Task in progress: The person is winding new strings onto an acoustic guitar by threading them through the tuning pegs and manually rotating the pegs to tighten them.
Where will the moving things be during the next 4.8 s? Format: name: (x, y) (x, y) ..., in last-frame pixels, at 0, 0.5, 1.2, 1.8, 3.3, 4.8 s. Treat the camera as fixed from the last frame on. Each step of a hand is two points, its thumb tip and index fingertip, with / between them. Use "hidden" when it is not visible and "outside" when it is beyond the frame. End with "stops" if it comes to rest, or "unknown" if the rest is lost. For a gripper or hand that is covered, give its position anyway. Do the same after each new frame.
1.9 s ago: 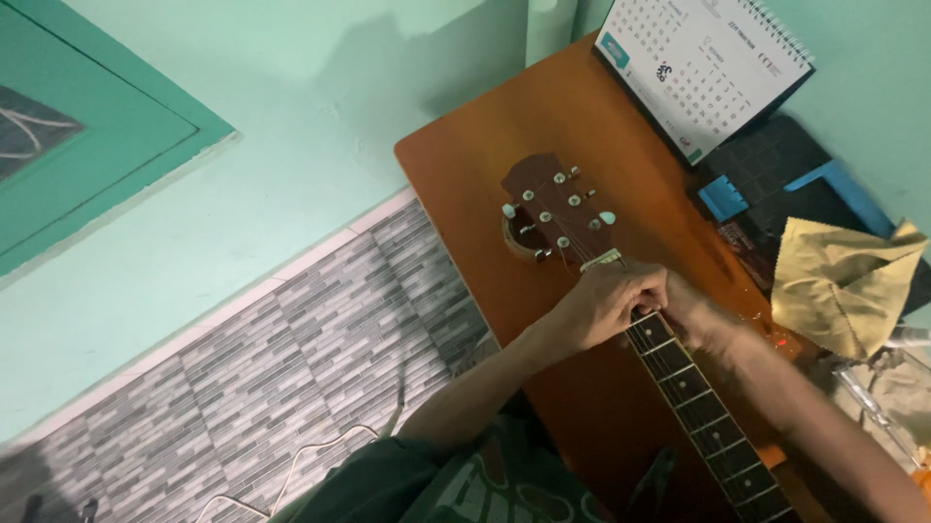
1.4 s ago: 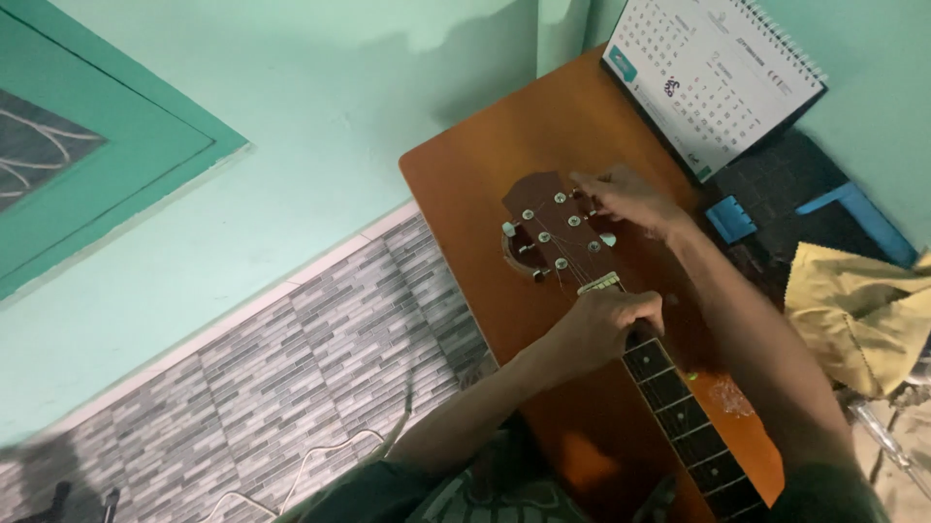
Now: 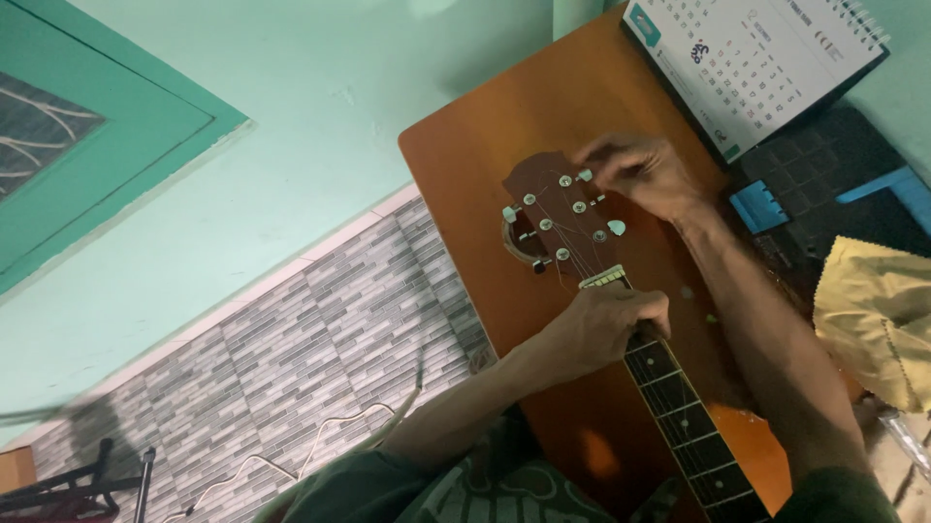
acoustic guitar: (642, 343) (642, 343) (642, 342) (641, 342) (642, 344) (629, 326)
left hand: (654, 318)/(662, 339) (656, 319)/(669, 339) (658, 315)/(661, 339) (652, 319)/(666, 345) (656, 325)/(686, 338) (570, 187)/(554, 145)
right hand: (592, 179)/(590, 187) (594, 179)/(593, 184) (589, 182)/(585, 172) (587, 183)/(589, 179) (578, 183)/(575, 173) (560, 241)/(553, 233)

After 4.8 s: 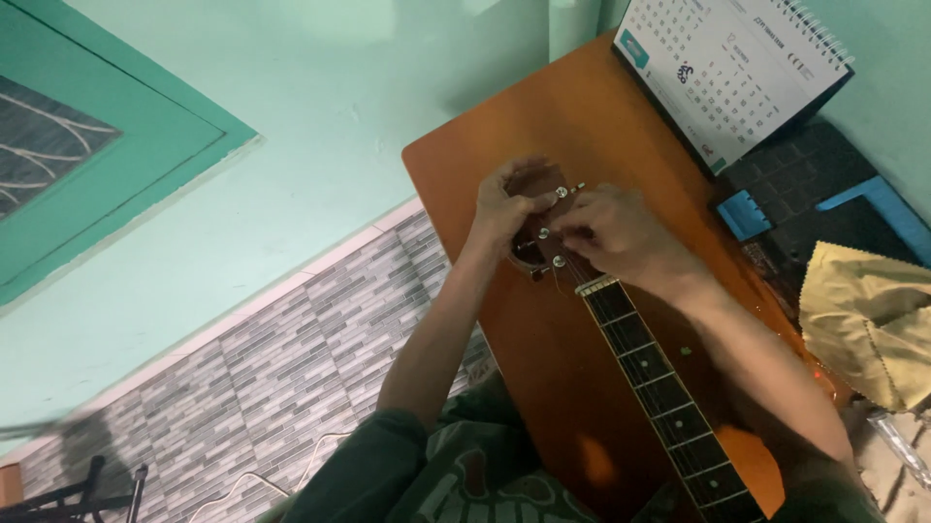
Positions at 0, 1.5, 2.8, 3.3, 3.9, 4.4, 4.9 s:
right hand: (554, 243)/(548, 235) (582, 194)/(578, 184) (581, 179)/(583, 170) (577, 194)/(571, 181) (581, 193)/(583, 189) (577, 192)/(578, 181) (578, 196)/(574, 166)

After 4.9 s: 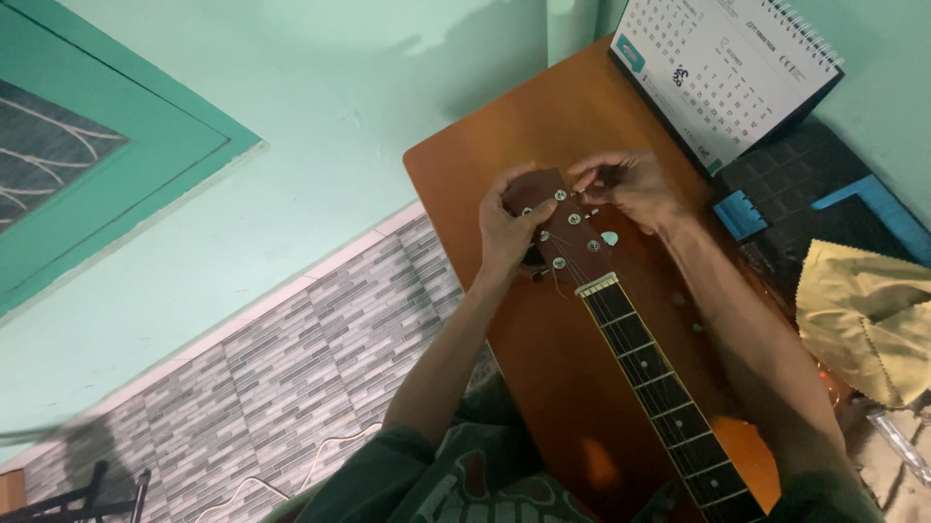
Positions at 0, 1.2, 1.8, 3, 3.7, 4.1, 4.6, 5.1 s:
left hand: (561, 203)/(536, 162) (553, 207)/(552, 192) (548, 208)/(551, 196) (548, 211)/(551, 205) stops
right hand: (576, 201)/(572, 172) (581, 188)/(580, 175) (584, 205)/(583, 194) (593, 204)/(585, 204) (575, 181)/(578, 202) (585, 200)/(574, 191) (591, 193)/(570, 189) (592, 193)/(574, 187)

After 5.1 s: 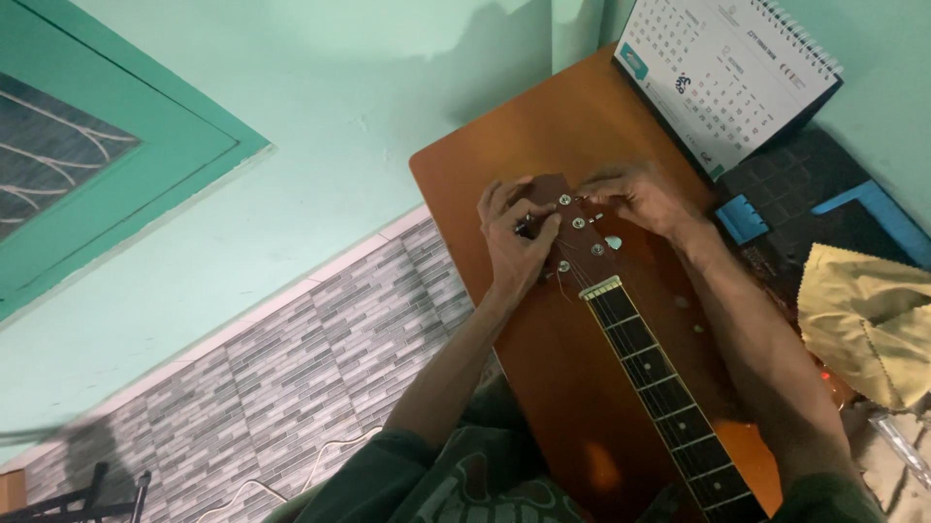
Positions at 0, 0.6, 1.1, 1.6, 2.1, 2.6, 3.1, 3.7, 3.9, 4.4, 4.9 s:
left hand: (557, 216)/(550, 213) (556, 215)/(551, 214) (555, 215)/(551, 212) (556, 216)/(550, 215) (557, 216)/(549, 214) (557, 215)/(550, 214) (558, 217)/(550, 216) (556, 214)/(550, 219) (554, 213)/(549, 219) (535, 205)/(553, 215) (526, 205)/(555, 212)
right hand: (592, 197)/(574, 191) (590, 195)/(579, 189) (591, 197)/(580, 181) (582, 188)/(581, 187) (579, 195)/(581, 190) (579, 186)/(587, 201) (564, 196)/(555, 194) (535, 148)/(558, 133) (588, 172)/(616, 212) (599, 181)/(586, 181) (580, 187)/(584, 202)

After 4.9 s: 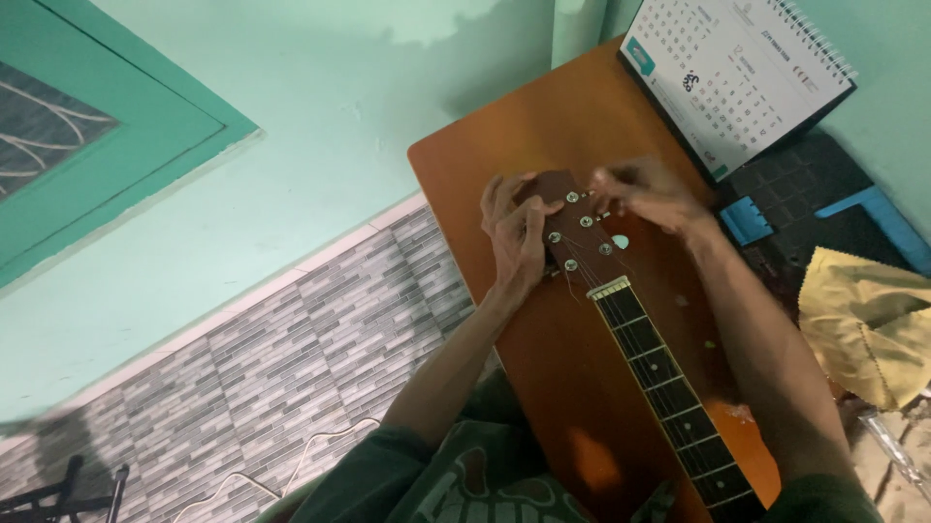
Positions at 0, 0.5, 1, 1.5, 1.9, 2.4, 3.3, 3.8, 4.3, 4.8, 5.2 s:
left hand: (534, 201)/(562, 208) (532, 198)/(561, 205) (535, 200)/(561, 205) (541, 201)/(563, 209) (569, 215)/(563, 216) (551, 221)/(559, 219) (608, 251)/(580, 211) (610, 278)/(592, 244) (614, 287)/(594, 247) (605, 283)/(594, 241) (599, 283)/(592, 241)
right hand: (587, 183)/(589, 199) (587, 176)/(591, 197) (586, 200)/(585, 197) (589, 193)/(582, 187) (599, 199)/(609, 191) (643, 299)/(648, 298) (625, 351)/(601, 332) (642, 353)/(613, 329) (580, 184)/(596, 194) (581, 213)/(585, 185) (603, 166)/(596, 201)

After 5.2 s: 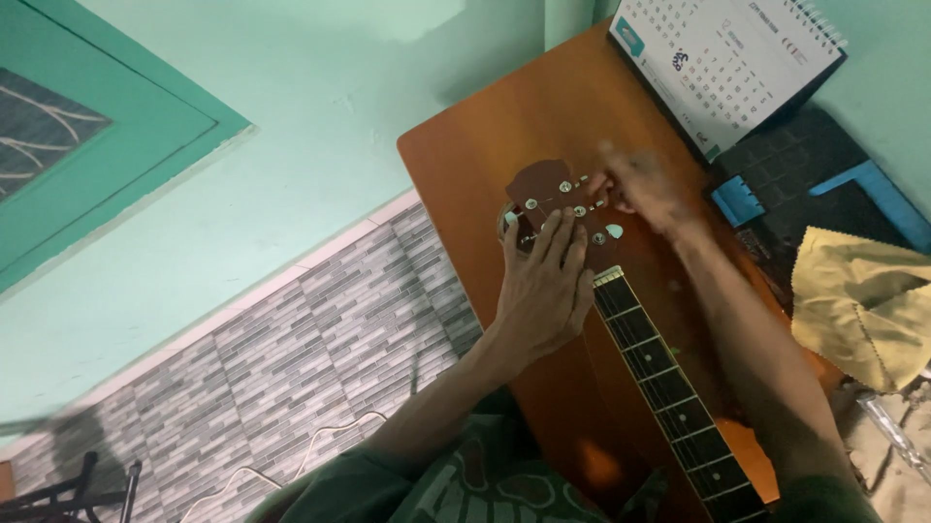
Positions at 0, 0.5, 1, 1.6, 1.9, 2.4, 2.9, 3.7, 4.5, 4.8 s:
right hand: (593, 152)/(588, 189) (593, 169)/(580, 168) (583, 164)/(585, 184) (588, 178)/(582, 164) (581, 168)/(583, 189) (588, 172)/(581, 169) (585, 170)/(586, 188) (586, 185)/(578, 175) (595, 198)/(565, 189) (596, 195)/(562, 178)

